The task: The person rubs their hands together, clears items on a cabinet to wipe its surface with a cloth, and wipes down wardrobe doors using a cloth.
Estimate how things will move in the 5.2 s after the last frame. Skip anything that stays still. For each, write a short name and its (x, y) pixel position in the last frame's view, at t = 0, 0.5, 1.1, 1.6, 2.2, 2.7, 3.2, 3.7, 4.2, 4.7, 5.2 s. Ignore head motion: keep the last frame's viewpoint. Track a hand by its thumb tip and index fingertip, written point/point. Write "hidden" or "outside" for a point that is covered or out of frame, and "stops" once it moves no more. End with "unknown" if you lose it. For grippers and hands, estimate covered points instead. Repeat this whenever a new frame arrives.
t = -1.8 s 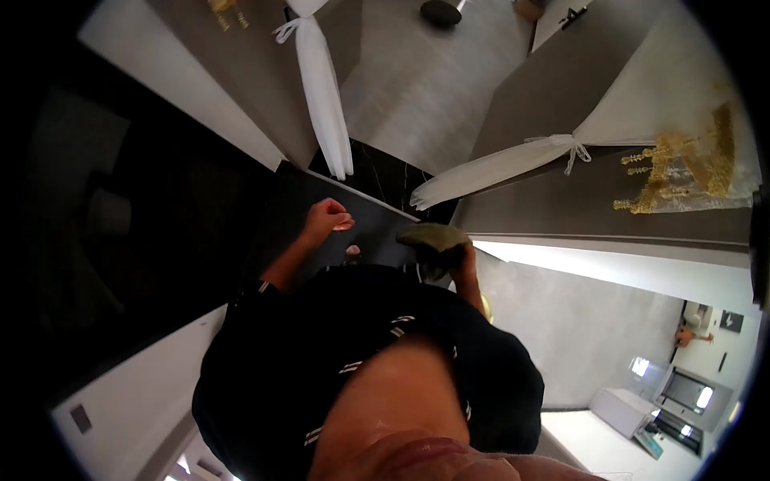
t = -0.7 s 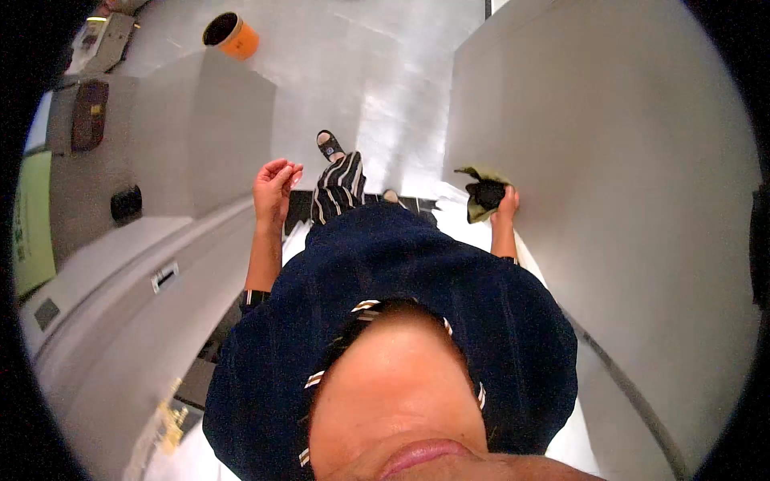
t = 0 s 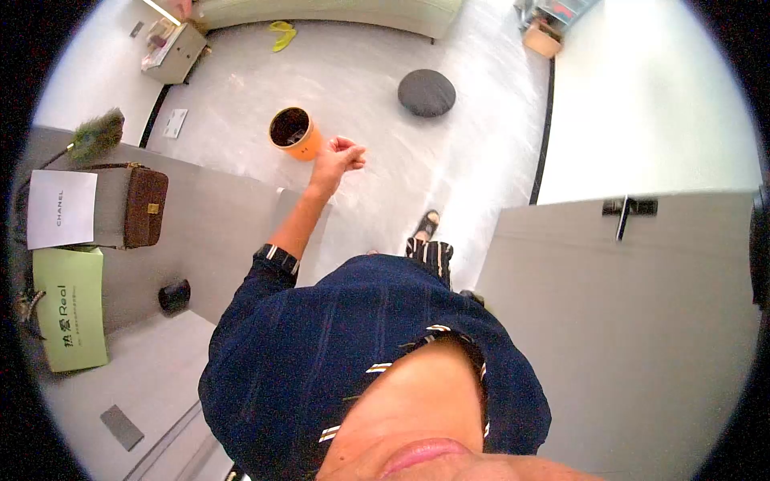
green and gray cleaning cloth: (472, 298) (515, 178) (461, 113) (446, 129) (473, 144) (460, 142) (443, 126) (449, 132) (448, 126) (423, 91) (390, 88)
left hand: (361, 145)/(355, 147) (290, 83)/(290, 84) (294, 69)/(294, 71) (365, 90)/(360, 91) (388, 119)/(386, 118) (374, 111)/(374, 111) (293, 113)/(292, 114) (294, 124)/(292, 124) (289, 100)/(291, 114) (300, 114)/(299, 115) (304, 110)/(302, 112)
right hand: (503, 304)/(496, 304) (531, 170)/(524, 175) (469, 92)/(469, 95) (455, 109)/(453, 115) (478, 136)/(481, 145) (472, 128)/(473, 137) (451, 115)/(451, 123) (456, 118)/(457, 127) (455, 115)/(452, 124) (426, 78)/(426, 83) (390, 77)/(394, 78)

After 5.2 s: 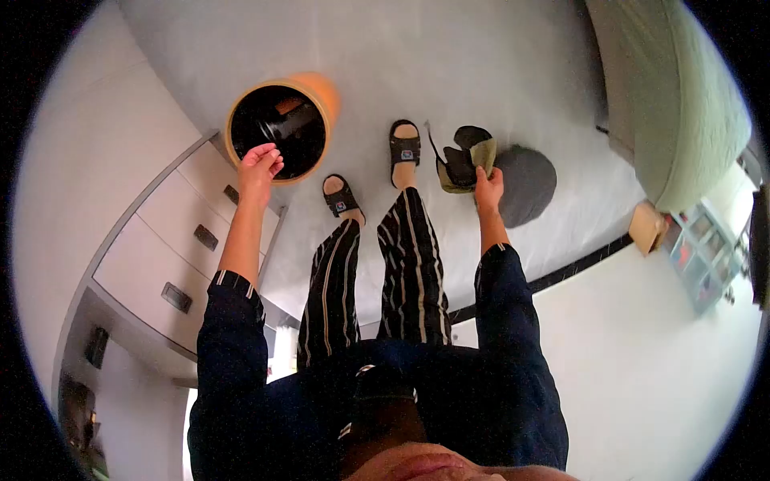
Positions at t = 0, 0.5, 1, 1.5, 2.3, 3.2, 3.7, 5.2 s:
green and gray cleaning cloth: (466, 160) (461, 129) stops
left hand: (275, 151)/(273, 146) (275, 145)/(275, 135) (228, 145)/(262, 132) (230, 149)/(268, 136) (256, 163)/(277, 148) (263, 130)/(279, 130) (216, 165)/(249, 144) (224, 167)/(250, 146)
right hand: (480, 167)/(485, 167) (331, 156)/(328, 137) (238, 167)/(253, 141) (252, 167)/(264, 144) (303, 119)/(270, 132) (309, 128)/(281, 137) (314, 137)/(298, 144) (269, 154)/(268, 160)

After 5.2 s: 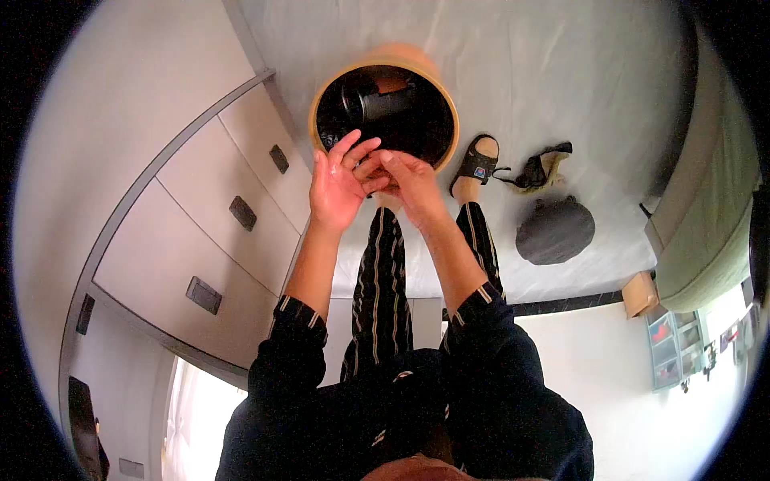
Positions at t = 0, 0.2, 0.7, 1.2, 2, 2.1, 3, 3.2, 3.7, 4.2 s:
left hand: (313, 150)/(357, 131) (307, 154)/(346, 133) (378, 186)/(389, 157) (385, 169)/(392, 142) (387, 196)/(398, 160) (400, 204)/(402, 163) (396, 155)/(402, 154) (388, 151)/(397, 157) (376, 141)/(381, 126) (392, 163)/(394, 128)
right hand: (384, 155)/(376, 159) (408, 147)/(407, 143) (413, 153)/(416, 151) (353, 195)/(359, 158) (470, 137)/(419, 119) (475, 144)/(422, 124) (410, 161)/(390, 148) (393, 174)/(395, 152) (371, 191)/(386, 146) (411, 138)/(391, 116)

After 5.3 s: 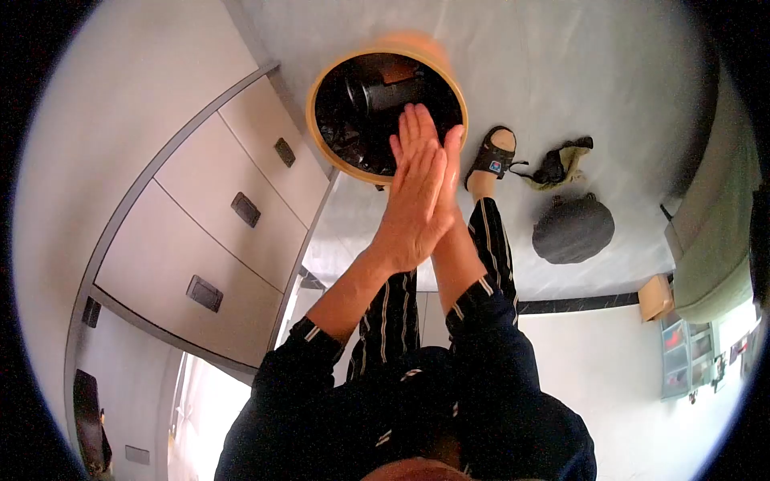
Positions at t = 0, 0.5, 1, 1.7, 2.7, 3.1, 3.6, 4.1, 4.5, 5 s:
green and gray cleaning cloth: (561, 164) (561, 164) (561, 164) (561, 164) (534, 175) (523, 247) (509, 333) outside outside (221, 440)
orange trash bin: (387, 111) (387, 111) (387, 111) (387, 111) (390, 107) (596, 92) (599, 86) stops
left hand: (453, 215)/(443, 150) (310, 151)/(362, 118) (400, 159)/(398, 156) (388, 161)/(372, 176) (364, 164)/(358, 150) (559, 124)/(535, 83) (490, 359)/(514, 347) outside outside (225, 424)/(225, 421)
right hand: (464, 128)/(418, 107) (478, 164)/(412, 139) (457, 164)/(402, 146) (466, 196)/(477, 188) (529, 192)/(544, 183) (516, 262)/(531, 244) (520, 395)/(510, 366) outside outside (199, 478)/(190, 470)

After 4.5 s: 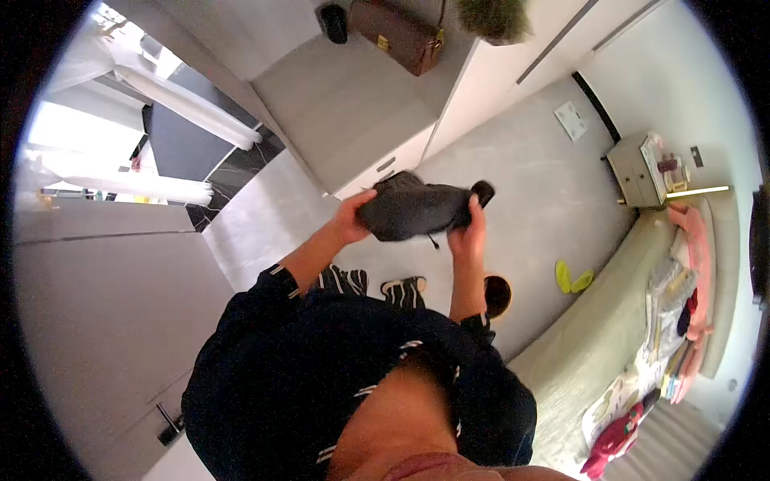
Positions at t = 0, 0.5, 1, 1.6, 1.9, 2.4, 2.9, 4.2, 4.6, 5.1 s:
green and gray cleaning cloth: (416, 208) (295, 151) (280, 130) (349, 102) (349, 59) (345, 99) (335, 42) (380, 96) (332, 127) (263, 66)
small black cup: (333, 23) (333, 23) (333, 23) (333, 23) (333, 23) (333, 18) (284, 53) (307, 49) stops
crumpled translucent wrapper: hidden hidden hidden (299, 116) (301, 128) (301, 36) hidden (286, 58) (286, 63) (222, 137)
left hand: (371, 190)/(386, 191) (277, 157)/(293, 160) (241, 128)/(261, 127) (297, 136)/(300, 126) (298, 132)/(294, 131) (326, 21)/outside (278, 49)/(275, 28) (299, 51)/(302, 26) (300, 53)/(300, 30) (224, 125)/(228, 114)
right hand: (473, 197)/(462, 189) (334, 125)/(335, 115) (314, 120)/(324, 118) (343, 111)/(359, 99) (344, 64)/(359, 56) (340, 116)/(356, 106) (330, 42)/(346, 38) (378, 103)/(393, 94) (316, 142)/(331, 137) (246, 86)/(252, 79)

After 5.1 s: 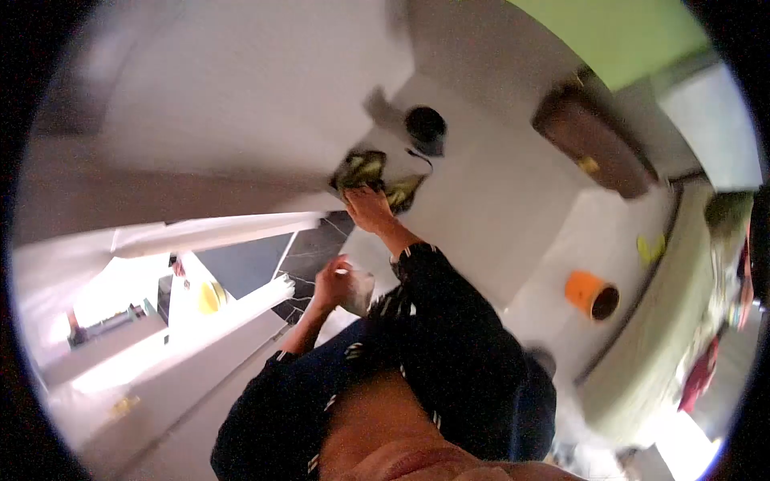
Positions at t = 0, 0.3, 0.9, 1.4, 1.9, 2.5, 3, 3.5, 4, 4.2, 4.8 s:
green and gray cleaning cloth: (375, 180) (481, 258) (574, 204) (560, 292) (680, 262) (750, 234) hidden (657, 189) (620, 186) (556, 184) (495, 83)
crumpled translucent wrapper: (359, 292) (350, 283) (416, 272) (364, 259) (399, 259) (439, 248) (414, 262) (410, 266) (401, 279) hidden hidden
left hand: (348, 273)/(345, 257) (344, 265)/(345, 257) (405, 259)/(403, 252) (356, 245)/(358, 242) (386, 255)/(385, 247) (421, 252)/(417, 243) (401, 269)/(401, 261) (399, 276)/(399, 270) (383, 288)/(385, 283) (365, 290)/(367, 288) (343, 254)/(345, 247)
right hand: (349, 208)/(350, 193) (472, 281)/(474, 270) (553, 211)/(563, 201) (578, 274)/(579, 271) (702, 265)/(706, 264) unknown

